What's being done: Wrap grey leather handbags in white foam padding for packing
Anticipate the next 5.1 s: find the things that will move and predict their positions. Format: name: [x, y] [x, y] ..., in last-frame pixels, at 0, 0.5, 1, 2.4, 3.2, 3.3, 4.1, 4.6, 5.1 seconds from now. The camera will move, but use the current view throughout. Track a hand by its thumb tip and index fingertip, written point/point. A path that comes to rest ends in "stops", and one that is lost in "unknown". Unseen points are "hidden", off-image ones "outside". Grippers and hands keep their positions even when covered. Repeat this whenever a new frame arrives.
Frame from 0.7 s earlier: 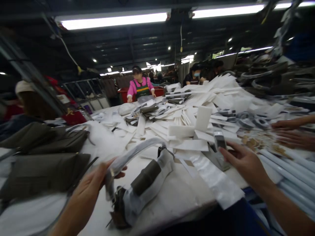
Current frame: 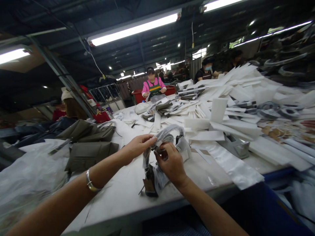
grey handbag wrapped in white padding: [163, 169] [165, 165] [160, 169] [153, 175] [152, 178] [152, 178] [156, 180] [163, 174] [161, 175]
coiled strap in clear plastic: [166, 140] [157, 140] [155, 141] [163, 139] [161, 143] [162, 143] [165, 143] stops
left hand: [159, 138]/[160, 142] [150, 134]/[154, 140] [149, 139]/[151, 146] [156, 145]/[149, 131] [154, 148]/[153, 148] [156, 149]/[154, 148] [155, 152]/[156, 146] [156, 160]/[158, 144] [158, 158]/[156, 145]
right hand: [157, 151]/[159, 151] [193, 152]/[191, 149] [205, 155]/[204, 158] [156, 147]/[157, 154] [158, 156]/[155, 151] [157, 156]/[156, 150] [158, 155]/[158, 155] [158, 153]/[160, 157] [162, 153]/[157, 153]

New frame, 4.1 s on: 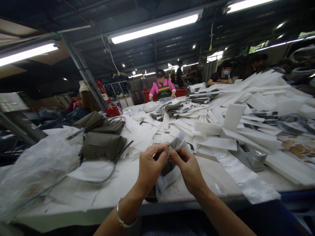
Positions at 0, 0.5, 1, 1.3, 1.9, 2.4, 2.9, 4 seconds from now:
grey handbag wrapped in white padding: [166, 176] [173, 171] [171, 172] [171, 171] [172, 166] [172, 167] [168, 167] [164, 169]
coiled strap in clear plastic: [177, 142] [178, 142] [179, 142] [179, 144] [171, 141] stops
left hand: [167, 149]/[168, 144] [167, 157]/[171, 142] [169, 155]/[168, 143] [169, 154]/[166, 147] [165, 150]/[160, 144] [165, 150]/[159, 145] [168, 151]/[166, 146] [164, 150]/[164, 144]
right hand: [170, 152]/[169, 153] [170, 150]/[170, 155] [174, 151]/[169, 151] [180, 154]/[176, 151] [255, 144]/[256, 149] [262, 160]/[266, 164] [204, 161]/[202, 162] [178, 153]/[175, 153]

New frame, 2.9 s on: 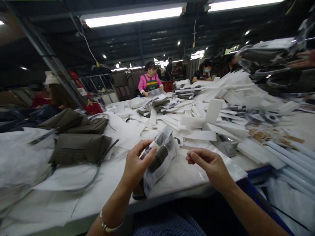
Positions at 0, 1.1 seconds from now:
right hand: [191, 154]/[188, 155] [165, 149]/[163, 149]

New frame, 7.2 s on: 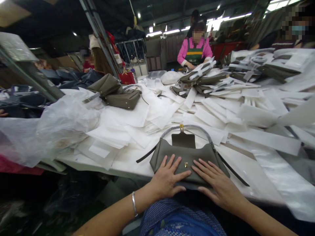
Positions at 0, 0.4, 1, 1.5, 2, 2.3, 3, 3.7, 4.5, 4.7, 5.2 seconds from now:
thin white wrapping sheet: hidden hidden [154, 117] [161, 136] [161, 138] [178, 146] [182, 156] [187, 156] stops
right hand: [200, 187]/[193, 168] [165, 136]/[161, 131] [140, 121]/[138, 121] [181, 151]/[172, 138] [173, 147]/[164, 142] [192, 157]/[182, 151] [188, 172]/[183, 156] [191, 173]/[186, 156] [194, 175]/[186, 165] [195, 176]/[186, 167] [195, 177]/[186, 161]

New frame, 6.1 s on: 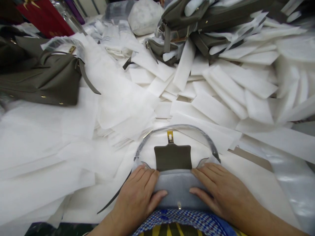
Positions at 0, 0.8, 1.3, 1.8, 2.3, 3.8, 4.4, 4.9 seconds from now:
grey leather handbag with gold clasp: [176, 187] [174, 187] [179, 197] [182, 203] [178, 205] [178, 216] [182, 223] [177, 215]
thin white wrapping sheet: [176, 188] [177, 188] [187, 213] outside outside outside stops
white foam strip: hidden hidden hidden hidden hidden hidden outside [170, 230]
left hand: [166, 191]/[161, 175] [165, 177]/[166, 168] [177, 231]/[183, 200] [179, 232]/[183, 202] outside/[175, 215] outside outside outside/[184, 235]
right hand: [192, 189]/[190, 174] [185, 175]/[190, 170] [186, 175]/[191, 170] [173, 166]/[165, 163] [192, 223]/[178, 227] [254, 174]/[247, 161] outside [192, 232]/[173, 218]

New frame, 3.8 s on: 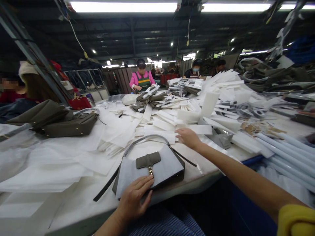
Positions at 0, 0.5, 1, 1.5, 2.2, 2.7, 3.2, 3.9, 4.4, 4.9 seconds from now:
white foam strip: hidden [191, 131] [144, 173] [143, 173] [147, 172] [147, 172] [148, 171] [151, 166] [149, 170] [150, 169]
rolled white paper tube: hidden hidden hidden hidden hidden outside [282, 133] [178, 171] hidden hidden
left hand: [149, 191]/[156, 180] [150, 192]/[156, 179] [151, 194]/[154, 182] [150, 192]/[154, 180] [157, 186]/[156, 168] unknown
right hand: [176, 138]/[174, 135] [203, 133]/[198, 133] [154, 168]/[144, 165] [158, 177]/[146, 174] [165, 176]/[161, 172] [314, 173]/outside [296, 158]/[300, 152] [166, 181]/[161, 179] [172, 174]/[163, 168] [188, 173]/[186, 162]

